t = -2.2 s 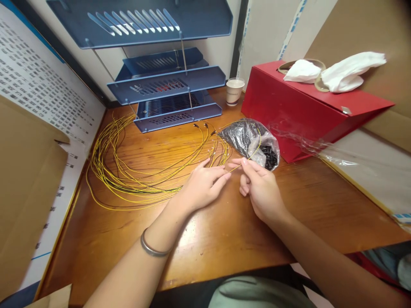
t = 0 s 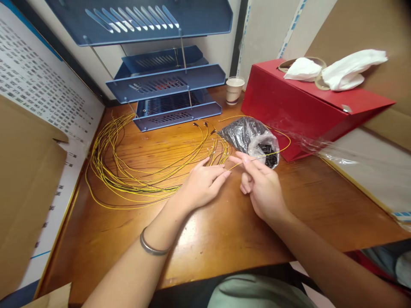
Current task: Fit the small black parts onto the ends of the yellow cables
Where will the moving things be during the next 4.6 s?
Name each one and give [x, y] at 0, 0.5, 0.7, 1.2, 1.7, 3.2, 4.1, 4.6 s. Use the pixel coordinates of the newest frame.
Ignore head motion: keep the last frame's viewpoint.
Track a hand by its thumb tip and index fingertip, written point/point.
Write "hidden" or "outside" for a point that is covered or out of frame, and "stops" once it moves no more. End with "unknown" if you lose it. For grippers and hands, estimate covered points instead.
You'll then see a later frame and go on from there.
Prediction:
single yellow cable: [283, 149] [291, 156] [293, 157] [297, 167] [299, 168] [301, 199] [323, 199] [322, 197]
left hand: [228, 174]/[230, 181] [229, 174]/[231, 180] [228, 174]/[230, 181] [229, 174]/[231, 180] [229, 175]/[229, 182] [228, 172]/[230, 173] [237, 177]/[236, 177] [238, 176]/[236, 177]
right hand: [244, 157]/[236, 155] [241, 158]/[231, 159] [239, 159]/[228, 163] [245, 156]/[232, 159] [253, 154]/[238, 154] [246, 156]/[234, 166] [263, 178]/[258, 175] [265, 176]/[261, 174]

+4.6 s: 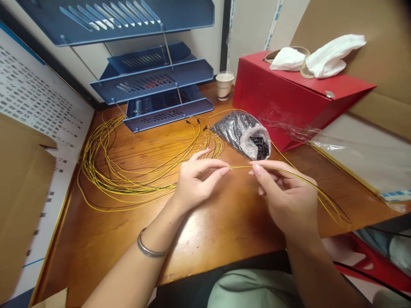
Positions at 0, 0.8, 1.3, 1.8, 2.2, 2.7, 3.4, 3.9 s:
single yellow cable: [308, 182] [312, 190] [307, 190] [306, 193] [307, 194] [307, 200] [305, 208] [303, 208]
left hand: [228, 169]/[228, 171] [239, 178]/[239, 176] [235, 174]/[234, 178] [237, 176]/[234, 178] [238, 175]/[239, 183] [234, 178]/[232, 185] stops
right hand: [254, 167]/[250, 166] [243, 172]/[241, 173] [239, 175]/[239, 176] [240, 175]/[239, 177] [239, 175]/[237, 177] [234, 180]/[232, 181] stops

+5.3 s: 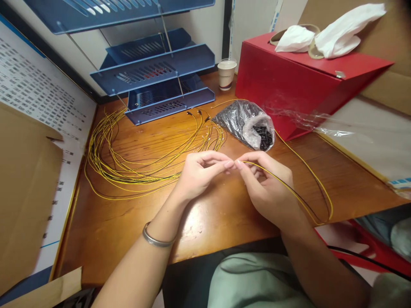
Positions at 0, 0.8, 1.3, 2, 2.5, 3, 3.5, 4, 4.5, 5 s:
left hand: [236, 164]/[233, 165] [237, 166]/[234, 162] [236, 164]/[237, 167] [238, 167]/[235, 165] [236, 163]/[233, 164] [236, 164]/[233, 165] [238, 168]/[233, 156] [236, 164]/[236, 178] [235, 167]/[240, 174] [237, 168]/[242, 170]

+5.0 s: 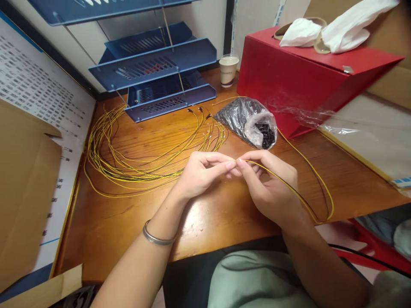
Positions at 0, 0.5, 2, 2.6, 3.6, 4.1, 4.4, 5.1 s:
single yellow cable: [302, 198] [303, 198] [326, 192] [315, 191] [331, 171] [310, 179] [309, 183] [309, 179]
small black connector boot: hidden hidden hidden hidden [227, 153] [232, 152] [236, 157] [237, 154]
left hand: [239, 165]/[244, 168] [240, 167]/[240, 167] [269, 139]/[274, 140] [267, 141]/[264, 144] [224, 158]/[227, 155] [232, 156]/[235, 151] [235, 160]/[236, 161] [237, 159]/[238, 157]
right hand: [240, 163]/[240, 165] [240, 163]/[239, 164] [260, 177]/[264, 181] [247, 177]/[252, 181] [266, 151]/[266, 153] [254, 156]/[255, 159] [252, 158]/[252, 160] [252, 160]/[251, 160]

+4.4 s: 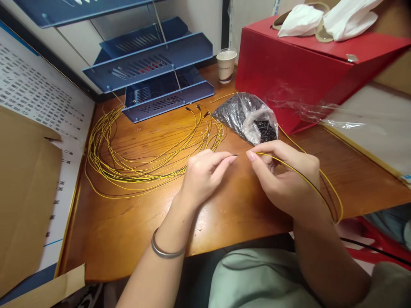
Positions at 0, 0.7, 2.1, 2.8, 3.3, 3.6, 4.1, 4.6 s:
single yellow cable: [310, 181] [310, 178] [304, 192] [303, 192] [303, 197] stops
right hand: [250, 156]/[250, 158] [250, 159]/[249, 158] [247, 160]/[243, 157] [242, 162]/[242, 154] [245, 160]/[243, 158] [241, 162]/[244, 157] [247, 159]/[245, 156] [247, 160]/[244, 157]

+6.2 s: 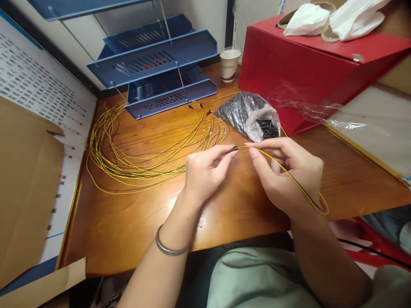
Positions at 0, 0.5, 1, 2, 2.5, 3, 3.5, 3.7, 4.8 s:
single yellow cable: [303, 190] [304, 192] [302, 195] [301, 194] [302, 185] [303, 171] [300, 170] [306, 169] [309, 150]
small black connector boot: [232, 149] [235, 151] [237, 153] [236, 153] [238, 153] stops
left hand: [235, 154]/[236, 150] [237, 156]/[238, 153] [237, 158]/[239, 153] [237, 158]/[239, 154] [238, 159]/[241, 154] [239, 157]/[242, 154] [240, 159]/[243, 155] stops
right hand: [252, 154]/[251, 148] [250, 153]/[248, 147] [247, 156]/[245, 152] [246, 158]/[243, 152] [249, 156]/[247, 153] [253, 153]/[250, 153] [251, 154]/[247, 156] [256, 151]/[253, 152] [259, 149]/[258, 145]

